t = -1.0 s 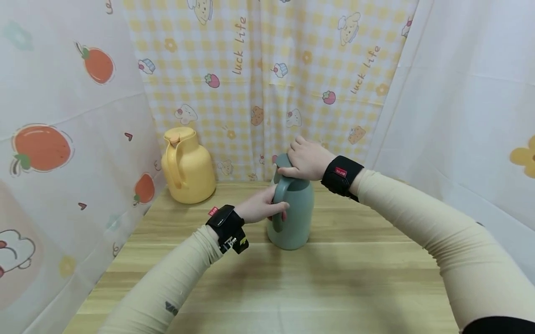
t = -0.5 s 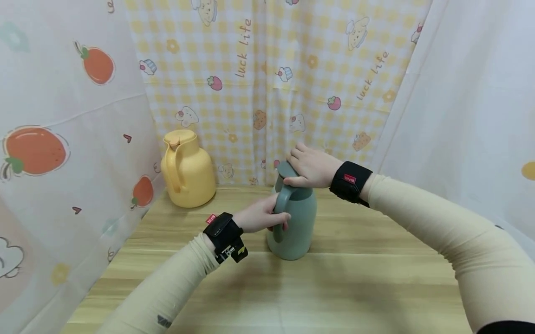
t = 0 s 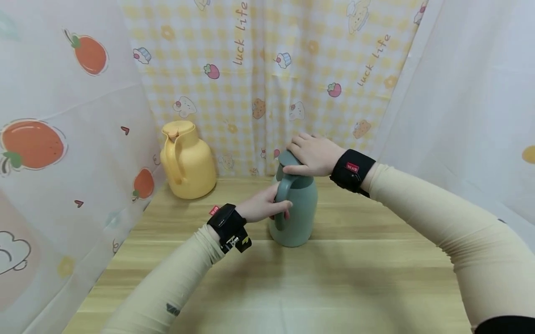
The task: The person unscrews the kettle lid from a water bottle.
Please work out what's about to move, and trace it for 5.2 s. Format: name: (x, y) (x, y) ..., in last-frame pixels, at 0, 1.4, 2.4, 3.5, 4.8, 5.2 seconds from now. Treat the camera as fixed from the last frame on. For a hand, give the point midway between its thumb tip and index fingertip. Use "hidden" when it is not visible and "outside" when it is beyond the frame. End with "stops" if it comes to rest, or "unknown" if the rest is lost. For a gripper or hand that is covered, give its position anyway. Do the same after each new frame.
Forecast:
left hand: (288, 202) (289, 202) (290, 202) (289, 201) (286, 199) (268, 160)
right hand: (284, 160) (285, 161) (282, 158) (280, 161) (307, 183) (276, 202)

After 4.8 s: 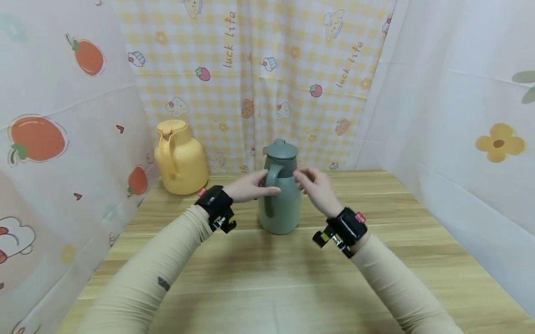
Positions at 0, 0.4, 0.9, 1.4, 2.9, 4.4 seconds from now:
left hand: (273, 186) (257, 151) (271, 148) (281, 152) (284, 157) (286, 155)
right hand: (291, 172) (264, 189) (268, 196) stops

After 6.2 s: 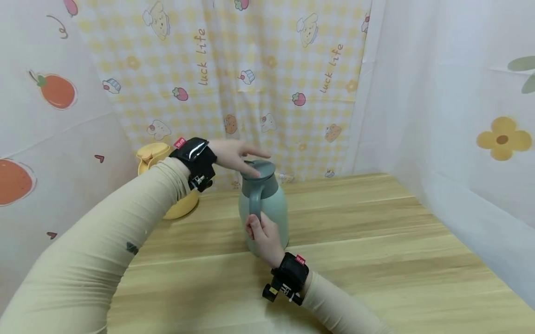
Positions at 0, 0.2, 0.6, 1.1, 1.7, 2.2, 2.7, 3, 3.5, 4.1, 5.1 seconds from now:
left hand: (262, 166) (261, 172) (261, 171) (263, 170) (265, 170) (264, 170) (263, 170) (265, 160) (248, 178) (248, 175) (252, 176)

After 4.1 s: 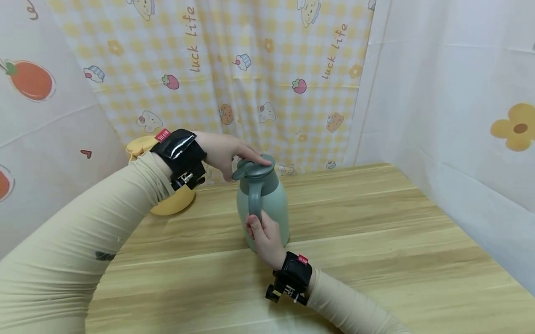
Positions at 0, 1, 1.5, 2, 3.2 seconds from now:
left hand: (245, 171) (250, 172) (255, 171) (260, 171) (254, 162)

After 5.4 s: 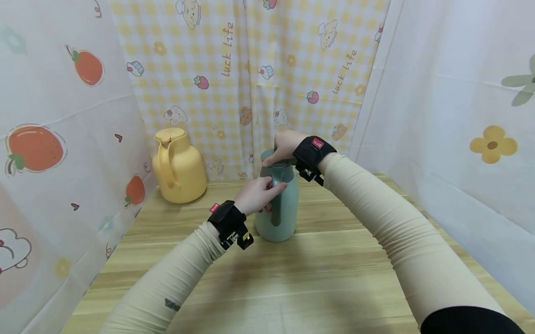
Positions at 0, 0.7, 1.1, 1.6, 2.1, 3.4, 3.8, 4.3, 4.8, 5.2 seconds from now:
green kettle lid with white stopper: (275, 157) (276, 157) (275, 157) (275, 157) (275, 157) (278, 150) (281, 146) (307, 136) (316, 189) (314, 211)
right hand: (270, 159) (265, 160) (266, 157) (266, 157) (267, 158) (269, 148) (274, 137) (307, 123) (316, 180) (311, 211)

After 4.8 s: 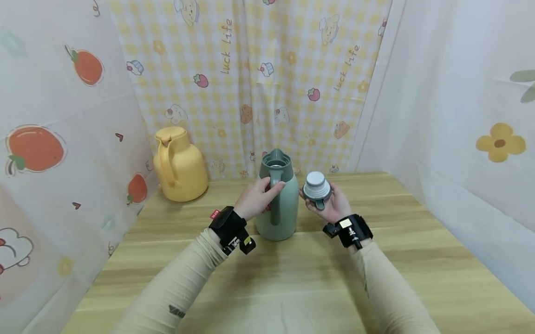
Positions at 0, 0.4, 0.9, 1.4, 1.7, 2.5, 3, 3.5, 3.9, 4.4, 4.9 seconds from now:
green kettle body: (277, 199) (277, 199) (277, 198) (275, 198) (271, 199) (255, 200) stops
green kettle lid with white stopper: (317, 188) (314, 210) (308, 214) stops
left hand: (276, 190) (276, 189) (281, 188) (274, 189) (268, 188) (250, 192) (252, 193) (206, 217) (206, 226) (218, 226) (233, 205)
right hand: (317, 179) (311, 210) (309, 225) (309, 238) (309, 240) (309, 241) (309, 240) (337, 218) (333, 221) (332, 220) (325, 216)

